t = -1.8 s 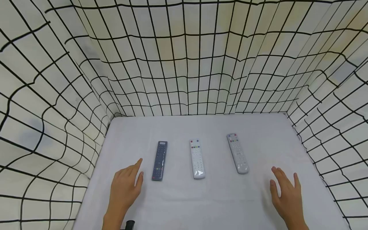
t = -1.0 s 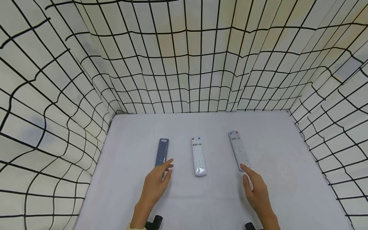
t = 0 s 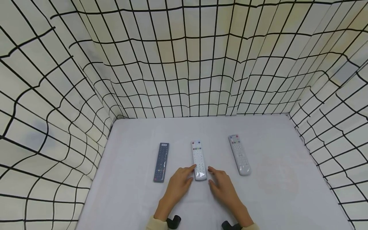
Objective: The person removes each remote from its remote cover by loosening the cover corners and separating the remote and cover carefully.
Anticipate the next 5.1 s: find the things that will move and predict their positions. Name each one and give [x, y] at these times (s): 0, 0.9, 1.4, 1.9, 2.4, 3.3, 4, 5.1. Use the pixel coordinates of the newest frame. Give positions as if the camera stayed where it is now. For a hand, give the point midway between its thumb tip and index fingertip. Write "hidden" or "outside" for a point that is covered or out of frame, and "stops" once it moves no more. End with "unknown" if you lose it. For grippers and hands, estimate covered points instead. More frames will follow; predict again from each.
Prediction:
white remote control: [198, 160] [200, 158] [203, 166] [204, 167] [202, 169] [201, 177] [204, 173] [203, 177]
clear plastic remote cover: [198, 160] [200, 158] [203, 166] [204, 167] [202, 169] [201, 177] [204, 173] [203, 177]
left hand: [187, 171] [191, 166] [192, 165] [193, 168] [193, 165] [192, 163] [199, 167] [199, 170]
right hand: [202, 173] [198, 169] [198, 165] [198, 167] [198, 165] [199, 162] [205, 157] [206, 154]

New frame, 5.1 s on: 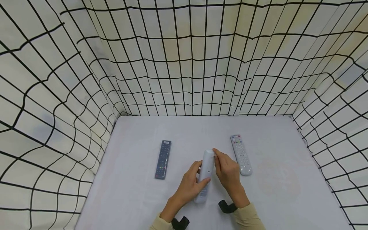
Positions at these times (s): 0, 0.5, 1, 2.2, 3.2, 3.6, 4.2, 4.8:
white remote control: [205, 175] [205, 176] [204, 177] [201, 178] [200, 182] [201, 183] [203, 175] [206, 174]
clear plastic remote cover: [205, 175] [205, 176] [204, 177] [201, 178] [200, 182] [201, 183] [203, 175] [206, 174]
left hand: [201, 169] [201, 170] [199, 171] [197, 174] [196, 176] [197, 176] [194, 176] [195, 180]
right hand: [208, 152] [208, 153] [208, 154] [209, 157] [206, 161] [206, 161] [210, 156] [211, 154]

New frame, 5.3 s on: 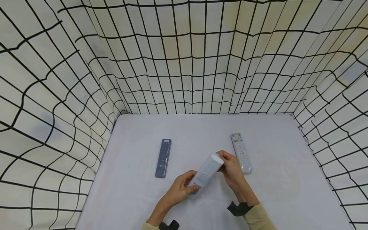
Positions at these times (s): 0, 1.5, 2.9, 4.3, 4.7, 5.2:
white remote control: [206, 174] [200, 176] [200, 184] [196, 177] [192, 171] [185, 159]
clear plastic remote cover: [206, 174] [200, 176] [200, 184] [196, 177] [192, 171] [185, 159]
left hand: [194, 180] [193, 180] [191, 189] [182, 179] [172, 165] [166, 153]
right hand: [209, 155] [204, 154] [205, 163] [206, 159] [206, 159] [200, 158]

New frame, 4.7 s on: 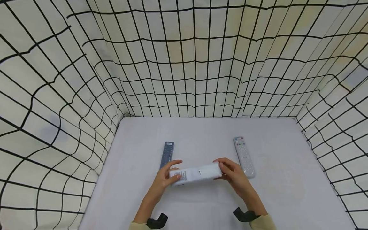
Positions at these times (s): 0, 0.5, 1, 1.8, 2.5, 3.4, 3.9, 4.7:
white remote control: [195, 174] [188, 161] [188, 161] [191, 162] [176, 173] [185, 159] [188, 160] [189, 161]
clear plastic remote cover: [195, 174] [188, 161] [188, 161] [191, 162] [176, 173] [185, 159] [188, 160] [189, 161]
left hand: [175, 168] [169, 155] [169, 151] [171, 152] [169, 154] [168, 150] [172, 150] [173, 150]

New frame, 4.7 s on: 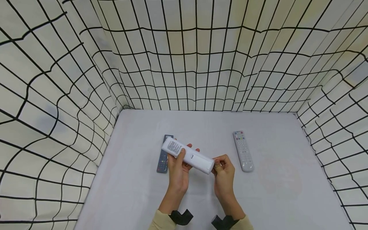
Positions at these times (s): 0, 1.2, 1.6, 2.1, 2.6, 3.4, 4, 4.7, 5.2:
white remote control: [188, 155] [193, 160] [190, 159] [185, 157] [188, 159] [201, 154] [199, 157] [193, 161] [193, 161]
clear plastic remote cover: [188, 155] [193, 160] [190, 159] [185, 157] [188, 159] [199, 153] [195, 155] [186, 153] [184, 150]
left hand: [172, 144] [177, 146] [176, 146] [172, 146] [177, 147] [189, 157] [188, 163] [177, 157] [175, 153]
right hand: [208, 158] [201, 160] [200, 162] [202, 164] [198, 166] [205, 163] [202, 165] [198, 167] [196, 167]

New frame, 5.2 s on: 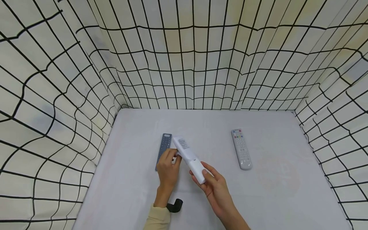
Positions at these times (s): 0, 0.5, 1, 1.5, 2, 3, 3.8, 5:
white remote control: [191, 160] [190, 160] [190, 161] [194, 162] [199, 162] [213, 160] [218, 158] [214, 165]
clear plastic remote cover: [182, 149] [179, 147] [177, 145] [181, 141] [185, 139] [203, 134] [208, 127] [191, 111]
left hand: [173, 152] [170, 149] [168, 148] [170, 144] [176, 141] [191, 134] [195, 125] [183, 115]
right hand: [194, 165] [194, 166] [195, 167] [199, 168] [203, 168] [216, 167] [220, 166] [216, 171]

